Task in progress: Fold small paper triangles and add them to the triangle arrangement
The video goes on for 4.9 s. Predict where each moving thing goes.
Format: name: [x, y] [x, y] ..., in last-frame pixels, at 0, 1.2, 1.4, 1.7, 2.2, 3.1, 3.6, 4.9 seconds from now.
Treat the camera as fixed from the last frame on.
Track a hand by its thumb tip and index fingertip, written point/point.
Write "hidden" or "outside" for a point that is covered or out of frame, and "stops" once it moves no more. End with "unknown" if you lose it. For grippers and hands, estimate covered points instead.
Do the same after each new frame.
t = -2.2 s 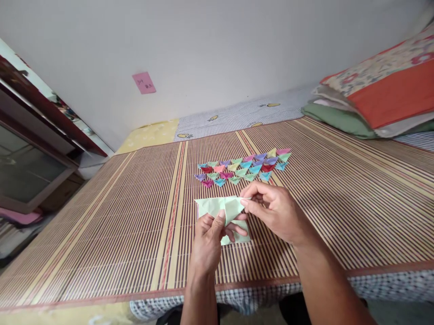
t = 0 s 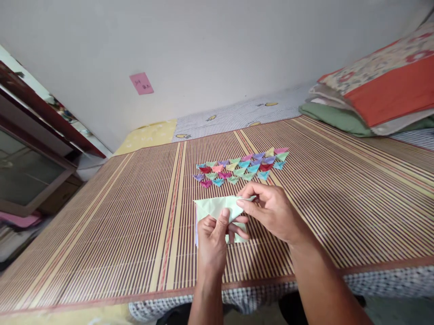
left hand: [230, 207]/[241, 217] [233, 209]/[243, 217] [230, 206]/[238, 213] [227, 207]/[236, 216] [228, 206]/[236, 211] [227, 206]/[235, 215] [227, 206]/[234, 213] [230, 207]/[233, 221]
right hand: [238, 200]/[243, 207] [239, 199]/[244, 205] [235, 196]/[236, 183] [227, 193]/[228, 200] [232, 190]/[240, 204] [247, 179]/[242, 191] [229, 196]/[238, 204] [233, 192]/[235, 202]

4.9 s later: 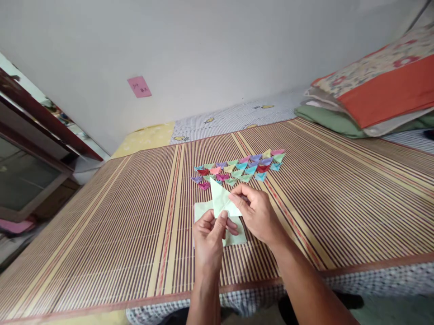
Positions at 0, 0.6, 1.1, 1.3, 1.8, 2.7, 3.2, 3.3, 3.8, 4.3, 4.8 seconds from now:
light green folded paper: [223, 201] [231, 217] [215, 211] [213, 209] [220, 210] [224, 217] [229, 222] [230, 222] [229, 219] [230, 211] [226, 210]
left hand: [228, 209]/[231, 223] [240, 226]/[234, 219] [223, 211]/[221, 209] [221, 210]/[218, 211] [228, 214]/[225, 211] [232, 218]/[233, 220] [238, 223]/[238, 226] [241, 226]/[240, 223] [233, 223]/[230, 217] [226, 215]/[227, 207] [221, 208]/[226, 209]
right hand: [230, 194]/[233, 204] [234, 207]/[240, 217] [229, 201]/[231, 198] [213, 217]/[223, 222] [239, 188]/[246, 204] [228, 211]/[227, 216] [226, 215]/[227, 221] [226, 215]/[227, 221] [239, 220]/[237, 226] [231, 208]/[239, 217] [229, 209]/[230, 210]

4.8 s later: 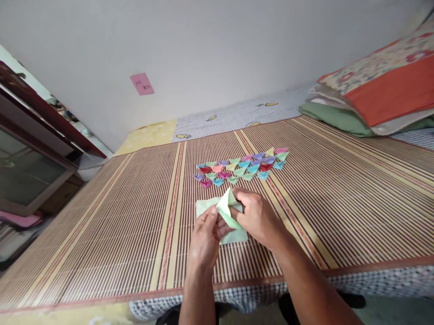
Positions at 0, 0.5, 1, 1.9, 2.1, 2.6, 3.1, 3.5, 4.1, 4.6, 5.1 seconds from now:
light green folded paper: [228, 208] [233, 209] [232, 223] [219, 212] [221, 213] [224, 216] [227, 214] [225, 216] [215, 208] [218, 210] [223, 212]
left hand: [222, 206]/[228, 207] [219, 204]/[231, 204] [226, 208]/[229, 210] [216, 205]/[210, 199] [218, 207]/[212, 200] [222, 207]/[222, 205] [228, 210]/[228, 203] [224, 209]/[224, 204] [213, 205]/[217, 205] [217, 208]/[216, 211] [223, 211]/[221, 206]
right hand: [231, 206]/[231, 208] [231, 209]/[234, 210] [228, 213]/[225, 215] [222, 200]/[226, 200] [224, 198]/[223, 199] [225, 199]/[226, 206] [228, 195]/[228, 202] [226, 199]/[228, 206] [222, 202]/[229, 210] [223, 205]/[222, 195] [227, 206]/[223, 197]

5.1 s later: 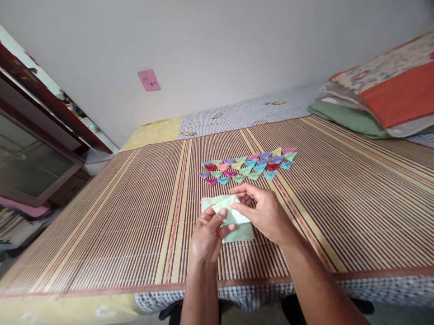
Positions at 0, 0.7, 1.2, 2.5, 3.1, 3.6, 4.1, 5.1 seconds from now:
light green folded paper: [230, 209] [224, 206] [223, 206] [222, 208] [230, 211] [230, 212] [229, 217] [230, 223]
left hand: [230, 208]/[227, 204] [218, 203]/[214, 201] [215, 204]/[214, 195] [214, 205]/[213, 193] [225, 207]/[225, 206] [229, 208]/[228, 209] [235, 215]/[230, 220] [232, 217]/[230, 220]
right hand: [234, 203]/[230, 194] [237, 197]/[235, 199] [235, 204]/[235, 203] [238, 212]/[231, 208] [239, 208]/[235, 207] [239, 205]/[239, 211] [238, 209]/[237, 214] [236, 210]/[230, 214]

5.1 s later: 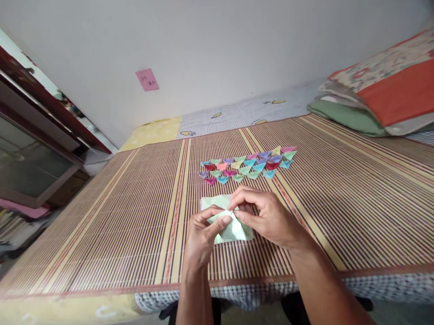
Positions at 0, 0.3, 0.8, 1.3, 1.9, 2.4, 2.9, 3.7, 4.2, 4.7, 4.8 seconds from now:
light green folded paper: [230, 223] [230, 223] [229, 228] [231, 228] [233, 230] [226, 217] [225, 223] [214, 200] [212, 203] stops
left hand: [231, 217]/[230, 219] [230, 214]/[232, 217] [233, 218]/[234, 223] [231, 217]/[233, 224] [233, 218]/[231, 225] [235, 212]/[229, 206] [232, 212]/[232, 213] [225, 206]/[222, 209] [204, 203]/[215, 212] [200, 200]/[203, 210] [198, 198]/[209, 207]
right hand: [236, 210]/[229, 214] [236, 210]/[232, 217] [237, 215]/[239, 219] [236, 215]/[237, 216] [230, 213]/[238, 221] [232, 200]/[236, 209] [229, 214]/[241, 217] [227, 199]/[232, 210] [220, 210]/[231, 217] [226, 207]/[235, 216] [225, 206]/[235, 215]

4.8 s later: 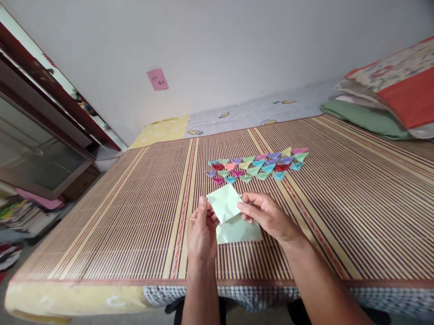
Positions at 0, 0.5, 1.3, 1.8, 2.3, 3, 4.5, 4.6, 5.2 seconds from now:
light green folded paper: [224, 203] [224, 196] [215, 202] [217, 207] [223, 199] [219, 200] [230, 217] stops
left hand: [209, 196]/[218, 205] [220, 197]/[224, 199] [216, 200]/[215, 203] [210, 197]/[212, 206] [215, 201]/[222, 198] [201, 196]/[215, 196] [217, 198]/[228, 204] [219, 199]/[230, 205] [234, 210]/[232, 212]
right hand: [235, 205]/[244, 215] [234, 199]/[241, 211] [220, 215]/[230, 223] [222, 220]/[232, 227] [229, 210]/[238, 219] [238, 196]/[237, 200] [239, 208]/[231, 211] [238, 207]/[231, 211] [238, 204]/[243, 213]

